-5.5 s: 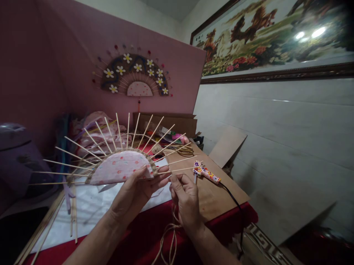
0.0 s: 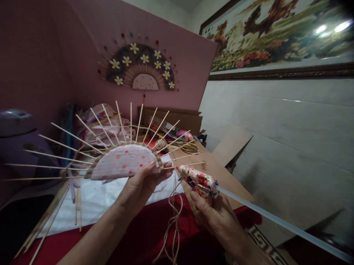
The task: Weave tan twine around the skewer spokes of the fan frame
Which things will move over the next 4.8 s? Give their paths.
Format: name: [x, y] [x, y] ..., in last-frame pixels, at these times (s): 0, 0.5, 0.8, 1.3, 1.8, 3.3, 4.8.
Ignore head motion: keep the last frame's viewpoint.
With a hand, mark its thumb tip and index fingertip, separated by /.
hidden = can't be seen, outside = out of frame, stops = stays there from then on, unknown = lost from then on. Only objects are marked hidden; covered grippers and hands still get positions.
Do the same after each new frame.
floral hot glue gun: [199, 183] [206, 179] [229, 161] [208, 168] [212, 171] stops
tan twine: [176, 215] [177, 215] [177, 216] [177, 216] [176, 214] [177, 222] [177, 224]
right hand: [194, 194]/[186, 183] [197, 193]/[193, 196] [214, 169]/[207, 172] [211, 172]/[207, 165] [182, 175]/[181, 169] [178, 175]/[180, 181] [176, 175]/[177, 180]

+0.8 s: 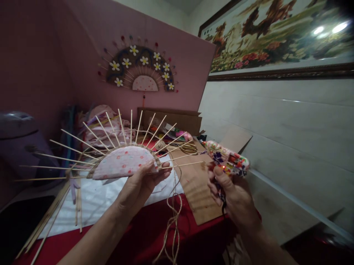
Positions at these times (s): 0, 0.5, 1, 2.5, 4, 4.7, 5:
floral hot glue gun: [227, 161] [207, 168] [211, 171] stops
tan twine: [176, 215] [176, 215] [175, 214] [176, 221] stops
right hand: [213, 169]/[206, 172] [210, 172]/[206, 166] [181, 175]/[180, 169] [177, 175]/[179, 181] [175, 175]/[176, 180] stops

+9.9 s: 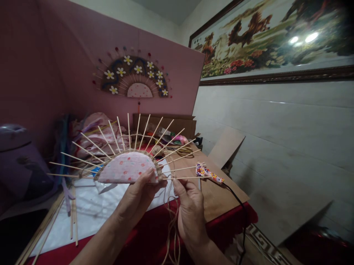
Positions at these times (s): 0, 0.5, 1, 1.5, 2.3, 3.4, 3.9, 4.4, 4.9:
tan twine: [174, 219] [174, 220] [174, 219] [173, 217] [174, 218] [204, 214] [202, 213] [190, 216] [185, 219]
left hand: [154, 169]/[161, 168] [153, 169]/[161, 168] [155, 169]/[160, 169] [152, 168]/[157, 167] [151, 167]/[155, 171] [150, 168]/[151, 168] [150, 168]/[151, 168] [152, 170]/[155, 169] [153, 171]/[156, 172]
right hand: [176, 180]/[172, 178] [175, 182]/[174, 180] [177, 180]/[176, 178] [180, 185]/[181, 184] [169, 202]/[161, 180] [204, 172]/[207, 169] [205, 164]/[209, 163] [185, 166]/[187, 167] [169, 172]/[170, 173]

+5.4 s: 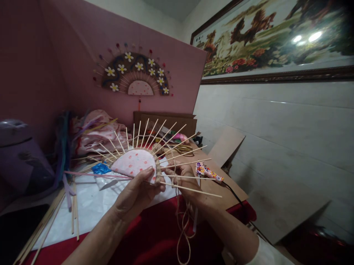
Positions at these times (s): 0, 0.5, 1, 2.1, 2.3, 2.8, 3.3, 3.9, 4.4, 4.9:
left hand: [154, 169]/[158, 170] [154, 170]/[161, 170] [154, 170]/[162, 174] [154, 171]/[165, 175] [154, 170]/[164, 174] [153, 170]/[162, 172] [153, 170]/[162, 171] [154, 170]/[161, 173] [154, 171]/[161, 174] [154, 173]/[163, 176]
right hand: [165, 169]/[164, 171] [167, 172]/[169, 171] [173, 167]/[174, 168] [177, 164]/[179, 166] [176, 169]/[179, 169] [176, 182]/[175, 183] [184, 184]/[174, 173] [177, 177]/[178, 179] [181, 180]/[180, 183] [176, 180]/[176, 182]

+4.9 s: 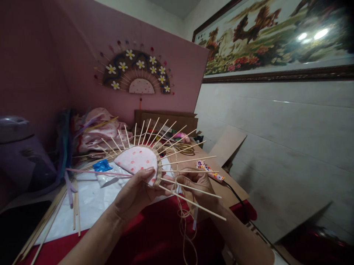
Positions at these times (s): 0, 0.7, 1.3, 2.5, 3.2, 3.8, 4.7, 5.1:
pink semicircle fan frame with skewer spokes: [137, 161] [132, 161] [133, 161] [126, 161] stops
floral hot glue gun: [207, 170] [207, 170] [207, 170] [205, 169] [245, 152] [205, 182] [203, 179] [203, 179]
left hand: [155, 171]/[164, 174] [157, 170]/[169, 171] [158, 169]/[171, 171] [155, 166]/[167, 166] [155, 165]/[168, 164] [158, 167]/[168, 166] [159, 168]/[174, 169] [159, 167]/[173, 168]
right hand: [177, 178]/[177, 180] [179, 170]/[174, 174] [179, 169]/[175, 172] [208, 171]/[203, 162] [232, 159]/[232, 157] [200, 195]/[195, 196] [201, 195]/[207, 210] [201, 193]/[196, 199]

